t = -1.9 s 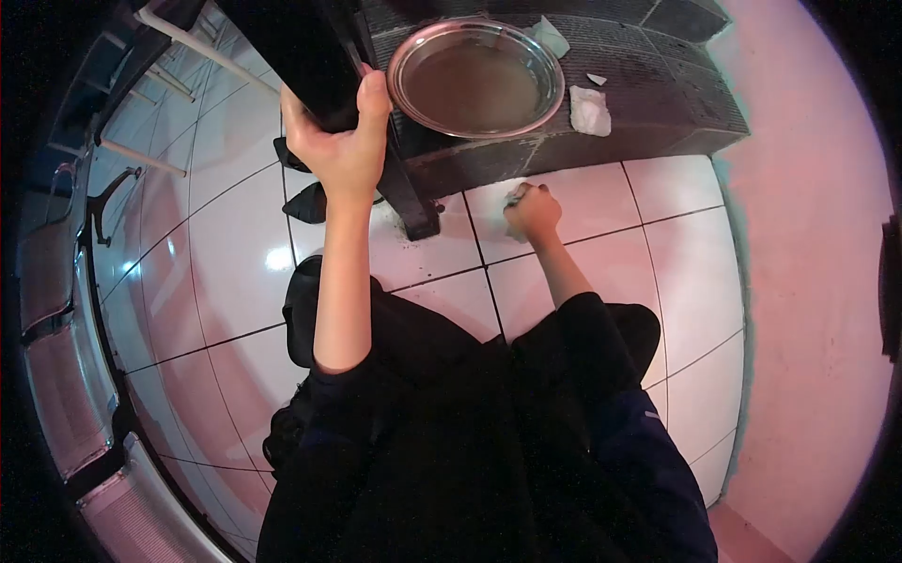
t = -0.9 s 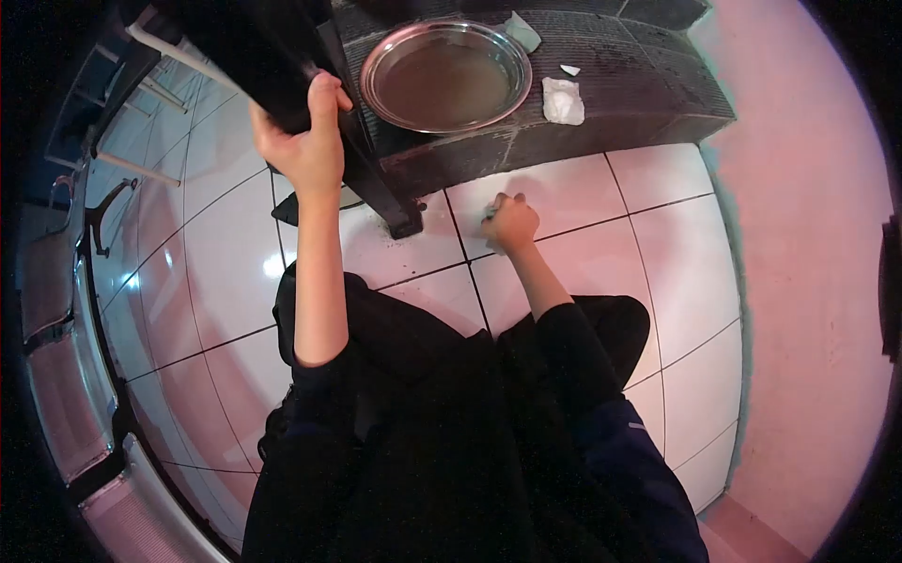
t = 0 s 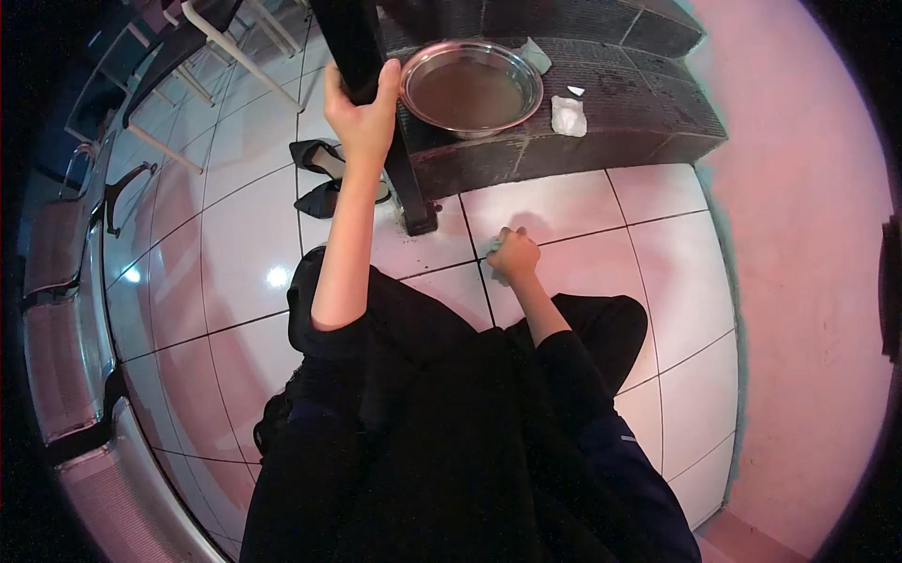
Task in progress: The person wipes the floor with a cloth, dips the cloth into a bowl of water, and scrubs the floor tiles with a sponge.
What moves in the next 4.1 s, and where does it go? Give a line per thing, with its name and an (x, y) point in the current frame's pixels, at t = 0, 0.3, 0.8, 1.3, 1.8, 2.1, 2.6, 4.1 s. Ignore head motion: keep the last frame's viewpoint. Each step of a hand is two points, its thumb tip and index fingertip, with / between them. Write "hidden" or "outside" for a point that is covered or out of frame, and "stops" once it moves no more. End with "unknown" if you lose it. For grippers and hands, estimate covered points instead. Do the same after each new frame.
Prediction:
grey-green scouring sponge: (499, 255) (492, 216) (491, 204) (493, 252) (495, 202) (498, 206) (494, 257) (588, 246)
right hand: (495, 251)/(501, 238) (490, 216)/(497, 206) (487, 195)/(493, 185) (490, 247)/(496, 233) (495, 196)/(504, 187) (494, 200)/(500, 191) (490, 255)/(495, 241) (579, 238)/(596, 230)

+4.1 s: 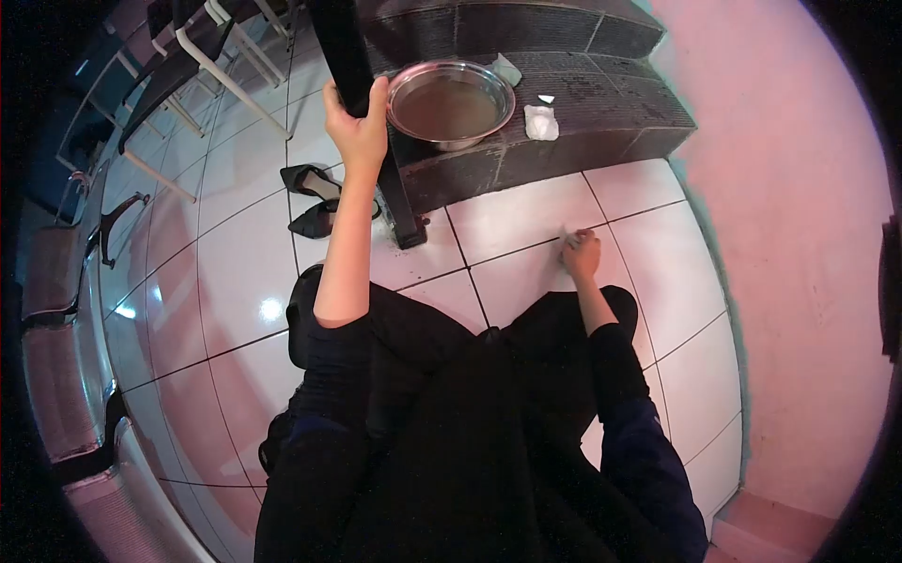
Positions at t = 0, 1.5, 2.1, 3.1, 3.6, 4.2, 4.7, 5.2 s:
grey-green scouring sponge: (571, 242) hidden hidden (588, 252) stops
small white cloth: (541, 122) (448, 94) (439, 110) (446, 91) (451, 95) (497, 178) (479, 258) hidden
right hand: (562, 237)/(577, 228) (444, 104)/(451, 78) (437, 123)/(442, 92) (431, 78)/(454, 98) (447, 83)/(457, 102) (491, 185)/(500, 163) (472, 282)/(468, 259) unknown

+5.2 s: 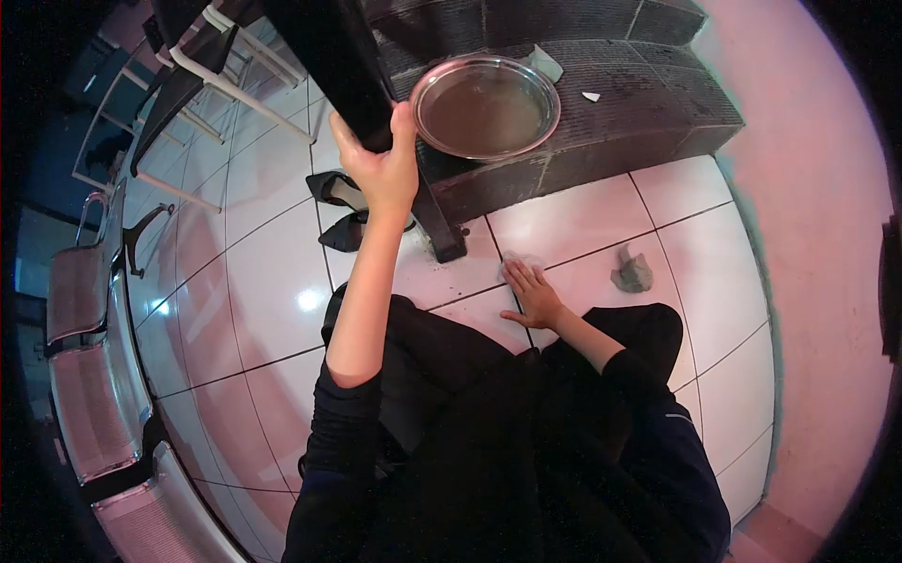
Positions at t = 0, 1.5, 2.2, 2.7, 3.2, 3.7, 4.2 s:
small white cloth: hidden (562, 209) (551, 219) (527, 266) (600, 225) (623, 191) (548, 231)

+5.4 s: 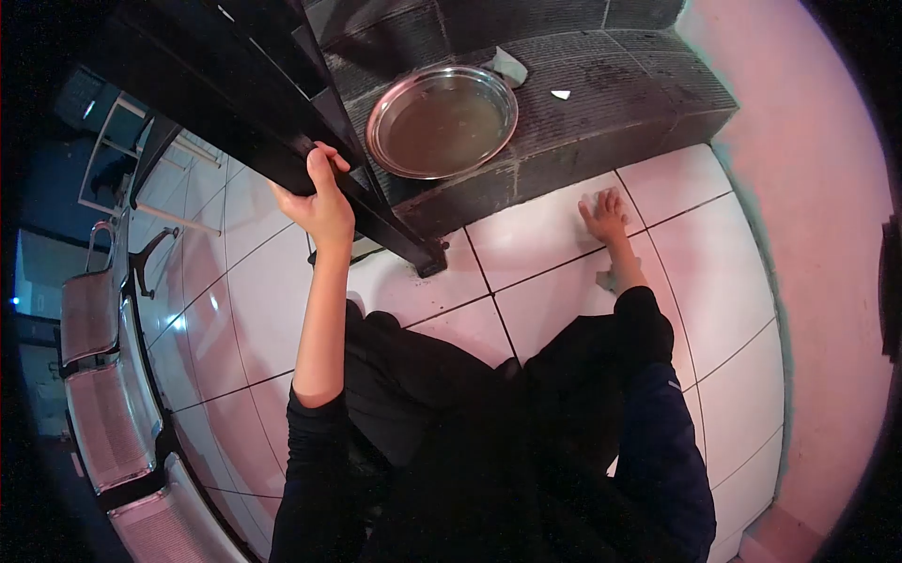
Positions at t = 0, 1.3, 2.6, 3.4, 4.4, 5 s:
grey-green scouring sponge: (609, 277) (609, 277) (609, 277) (609, 277) (636, 263) (518, 271)
small white cloth: (606, 204) (585, 211) (565, 229) (587, 264) (597, 262) (597, 262)
right hand: (577, 202)/(602, 187) (558, 217)/(578, 196) (534, 230)/(559, 211) (565, 259)/(589, 241) (653, 252)/(635, 245) (511, 271)/(520, 249)

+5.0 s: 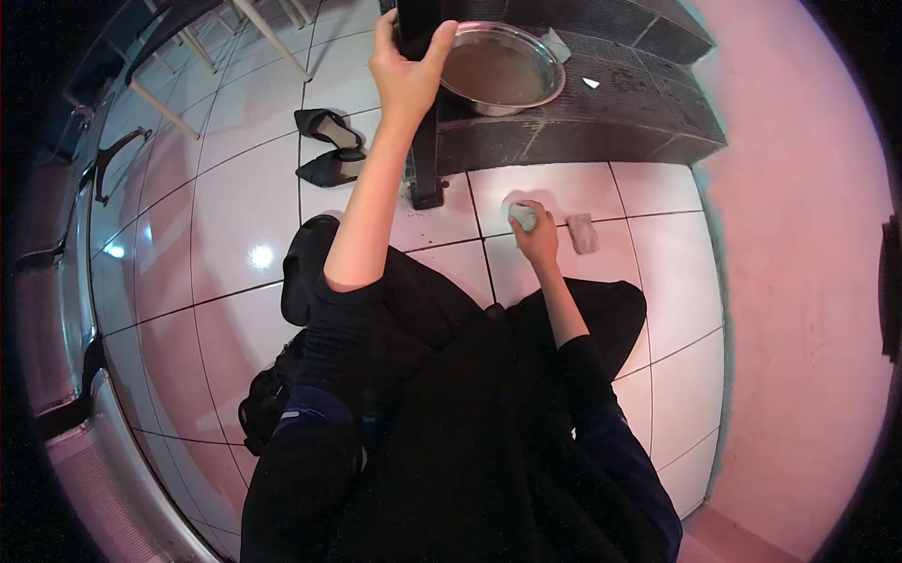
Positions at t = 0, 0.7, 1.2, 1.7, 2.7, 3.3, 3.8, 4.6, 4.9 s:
grey-green scouring sponge: (523, 217) (508, 206) (502, 207) (503, 193) (502, 227) (501, 214) (501, 189) (502, 217) (501, 207)
left hand: (450, 21)/(428, 22) (449, 24)/(421, 11) (449, 28)/(422, 16) (432, 53)/(379, 30) (408, 159)/(417, 155) (404, 157)/(432, 166) (400, 161)/(434, 169) (400, 165)/(430, 171) (406, 161)/(422, 168)
right hand: (513, 218)/(526, 200) (500, 208)/(511, 190) (494, 208)/(509, 191) (493, 194)/(510, 177) (490, 228)/(510, 213) (493, 216)/(511, 201) (492, 191)/(513, 178) (493, 222)/(511, 207) (491, 207)/(509, 194)

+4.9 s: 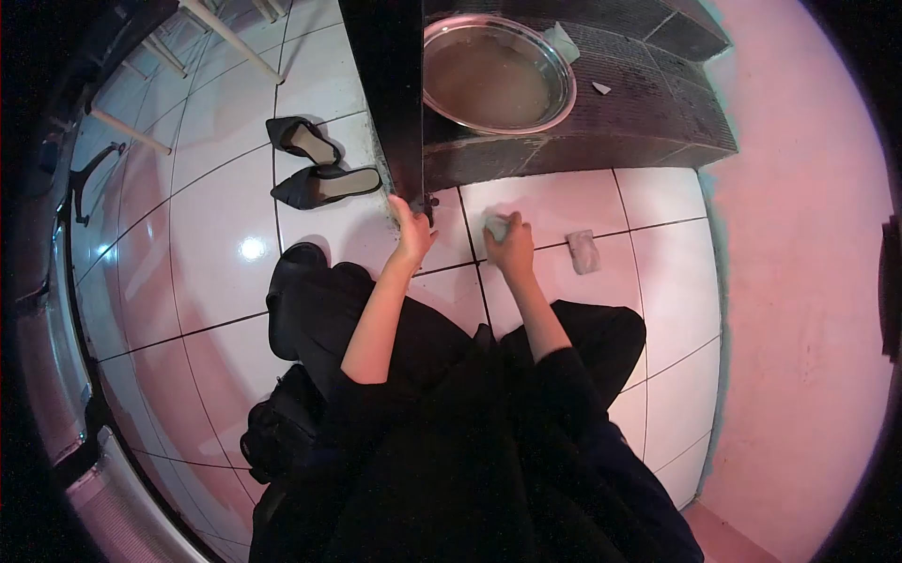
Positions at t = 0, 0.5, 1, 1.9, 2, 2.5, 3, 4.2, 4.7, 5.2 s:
grey-green scouring sponge: (496, 228) (495, 257) (489, 222) (486, 250) (482, 231) (490, 261) (481, 220) (478, 216) (478, 212) (485, 243)
right hand: (485, 230)/(505, 214) (484, 259)/(505, 242) (480, 226)/(502, 210) (476, 254)/(495, 236) (472, 235)/(492, 217) (481, 263)/(501, 246) (472, 223)/(492, 204) (471, 222)/(487, 203) (470, 219)/(484, 197) (477, 249)/(491, 229)

